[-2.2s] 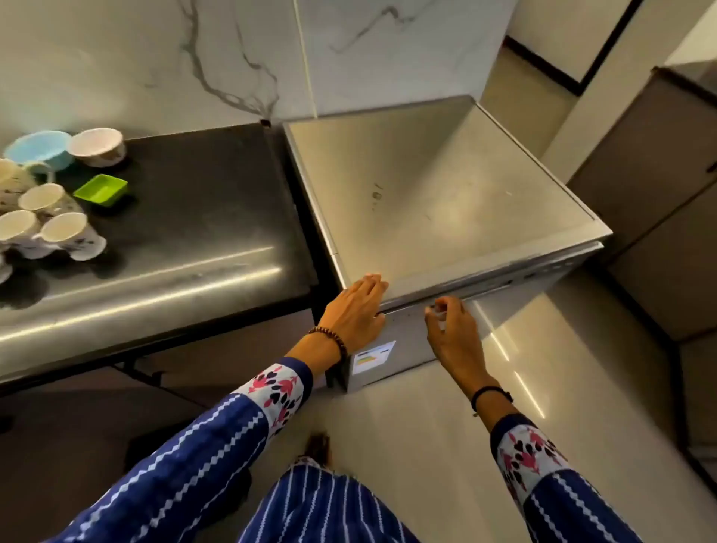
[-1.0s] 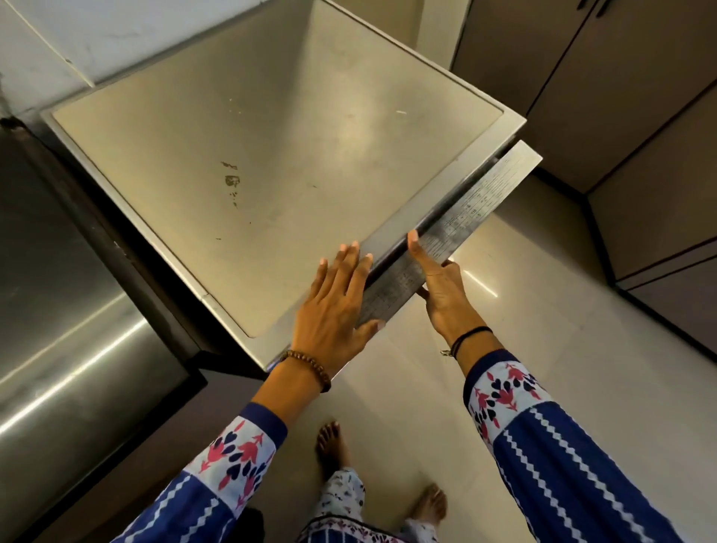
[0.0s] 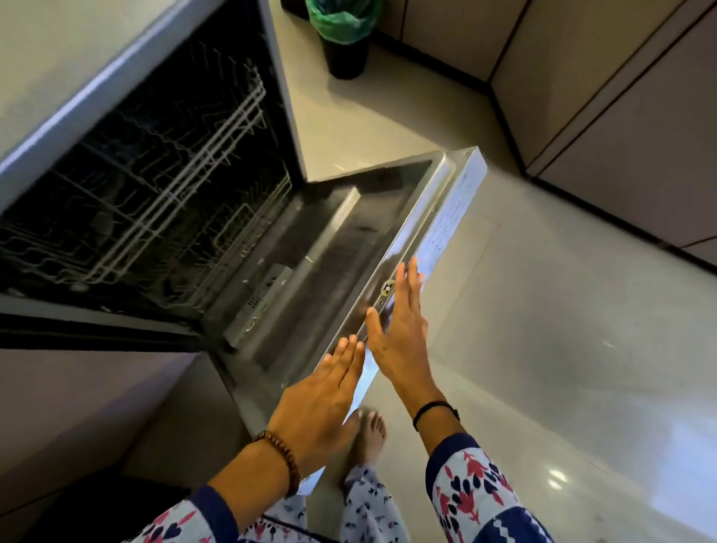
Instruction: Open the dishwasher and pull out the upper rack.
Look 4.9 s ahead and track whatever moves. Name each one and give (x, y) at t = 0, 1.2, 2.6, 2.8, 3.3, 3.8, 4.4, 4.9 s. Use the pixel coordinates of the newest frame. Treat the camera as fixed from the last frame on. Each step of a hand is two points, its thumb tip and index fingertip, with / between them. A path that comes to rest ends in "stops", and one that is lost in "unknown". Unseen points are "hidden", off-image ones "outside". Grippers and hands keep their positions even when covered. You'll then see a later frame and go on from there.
dishwasher door: (336, 286) (347, 309) (353, 326) stops
upper wire rack: (146, 185) (146, 185) (146, 185) (146, 185) (171, 189) (190, 201) (256, 239) (249, 238)
left hand: (365, 419)/(358, 360) (404, 400)/(423, 380) (269, 277)/(271, 251) (215, 252)/(214, 219) (169, 237)/(144, 204) (209, 270)/(220, 251) (337, 353)/(342, 335) (324, 358)/(331, 337)
right hand: (368, 301)/(401, 259) (427, 375)/(439, 345) (278, 239)/(287, 240) (223, 183)/(229, 194) (182, 165)/(181, 176) (253, 210)/(259, 218) (371, 284)/(369, 289) (354, 322)/(353, 328)

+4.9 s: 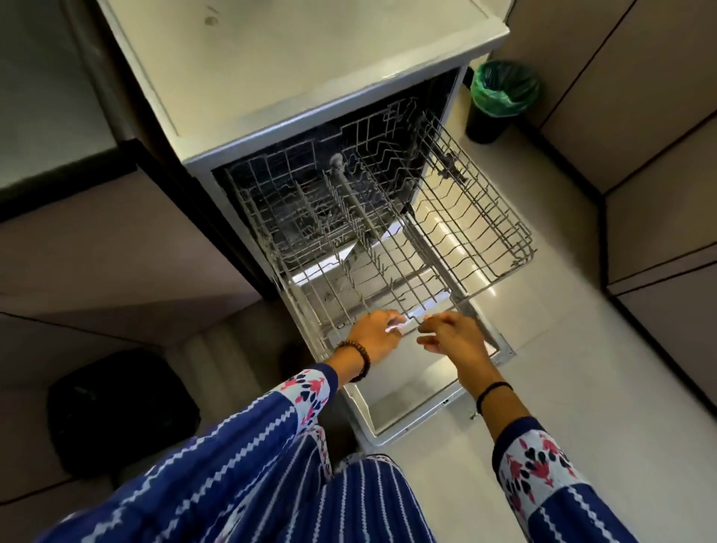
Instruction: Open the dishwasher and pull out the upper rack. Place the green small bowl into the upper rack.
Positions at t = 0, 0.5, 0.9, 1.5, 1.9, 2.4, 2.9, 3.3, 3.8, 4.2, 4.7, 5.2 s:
small green square bowl: hidden outside outside outside outside outside outside outside (95, 115) (319, 193) (384, 202) (401, 165)
left hand: (397, 331)/(406, 320) (249, 268)/(263, 260) (28, 185)/(40, 171) outside outside outside outside outside (65, 124)/(71, 100) (297, 195)/(298, 169) (370, 211)/(372, 192) (352, 194)/(353, 185)
right hand: (429, 318)/(425, 323) (285, 252)/(286, 259) (39, 161)/(53, 171) outside outside outside outside outside (115, 94)/(120, 116) (344, 175)/(329, 181) (393, 184)/(384, 196) (391, 170)/(410, 156)

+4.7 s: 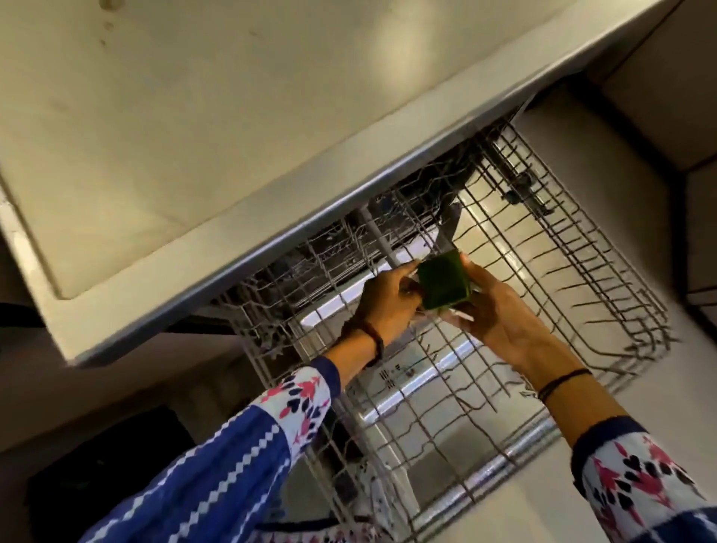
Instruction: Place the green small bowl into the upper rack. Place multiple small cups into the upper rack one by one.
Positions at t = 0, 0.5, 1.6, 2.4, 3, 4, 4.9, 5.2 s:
small green square bowl: (443, 280) (452, 194) (446, 211) stops
small white cup with blue print: outside outside outside outside outside outside hidden (180, 532)
left hand: (422, 296)/(420, 258) (387, 254)/(386, 236) (406, 265)/(416, 236) outside outside outside outside (251, 443)/(252, 448)
right hand: (462, 263)/(442, 269) (438, 204)/(465, 180) (423, 236)/(442, 218) outside outside outside outside/(105, 447) (261, 473)/(313, 386)

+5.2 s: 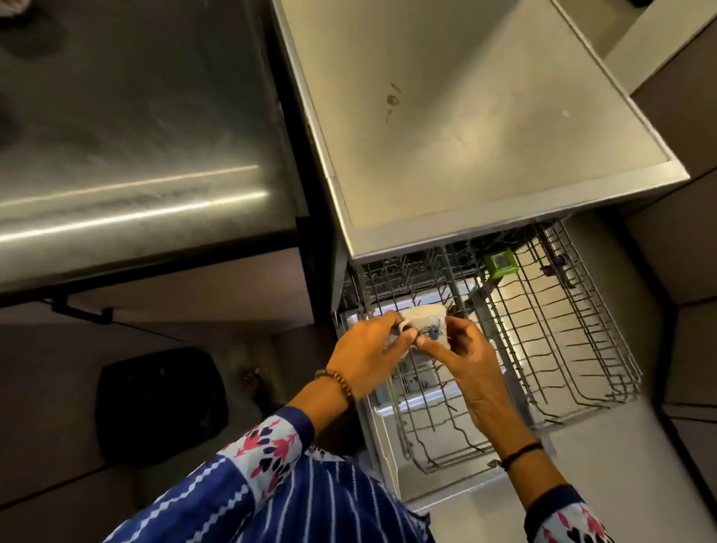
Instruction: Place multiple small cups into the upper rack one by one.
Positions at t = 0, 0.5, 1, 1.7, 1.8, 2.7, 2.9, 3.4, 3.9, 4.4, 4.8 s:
small white cup with blue print: (426, 325) (420, 280) (413, 250) (406, 252) stops
left hand: (413, 328)/(405, 334) (401, 307)/(402, 298) (398, 315)/(403, 313) (400, 316)/(403, 312) (401, 318)/(404, 315) (262, 301)/(262, 288) (180, 269)/(183, 258) outside outside outside outside
right hand: (417, 342)/(436, 319) (413, 289)/(426, 285) (403, 253)/(419, 238) (401, 277)/(408, 253) (399, 283)/(405, 261) (288, 288)/(291, 275) (200, 259)/(206, 244) outside outside outside outside

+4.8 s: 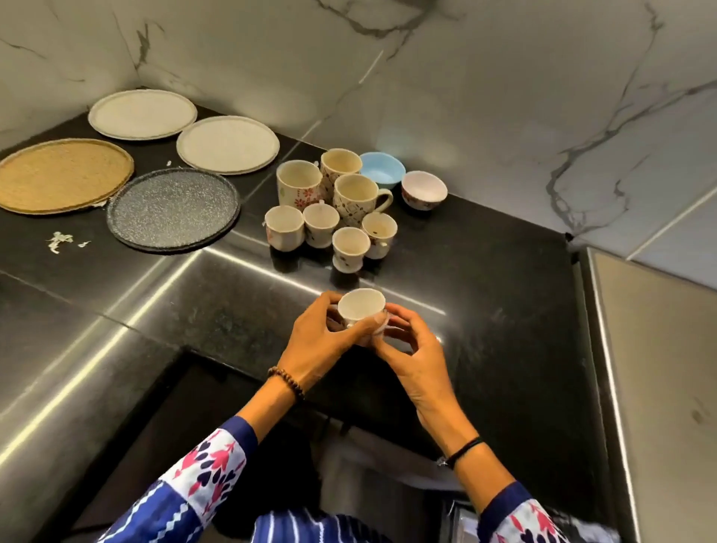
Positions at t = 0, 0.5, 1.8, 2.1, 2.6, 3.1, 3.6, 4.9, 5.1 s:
small white cup with patterned band: (362, 310) (592, 541) outside outside outside (625, 542) outside stops
left hand: (381, 318)/(357, 301) outside/(574, 524) outside outside outside/(625, 542) outside/(615, 539) outside (435, 368)/(432, 341) (371, 313)/(371, 293)
right hand: (369, 333)/(383, 305) outside/(603, 510) outside outside outside/(642, 532) outside/(643, 522) outside (445, 365)/(444, 351) (389, 307)/(390, 297)

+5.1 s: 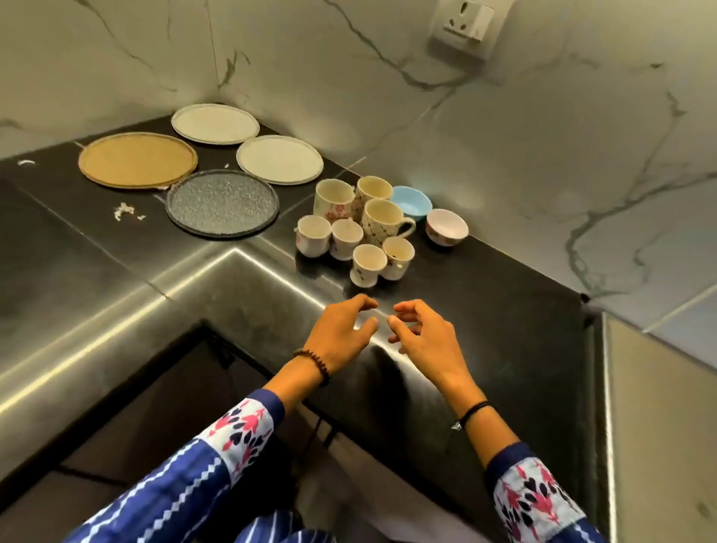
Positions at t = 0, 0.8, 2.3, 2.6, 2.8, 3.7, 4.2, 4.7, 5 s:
small white footed cup with blue print: (367, 265) (370, 270) outside outside outside outside outside outside hidden
left hand: (374, 320)/(377, 302) (367, 295)/(363, 261) outside outside outside outside outside (471, 504)/(473, 498) (401, 371)/(404, 368)
right hand: (391, 317)/(394, 310) (366, 288)/(378, 269) outside outside outside outside outside (496, 523)/(497, 513) (434, 373)/(436, 370)

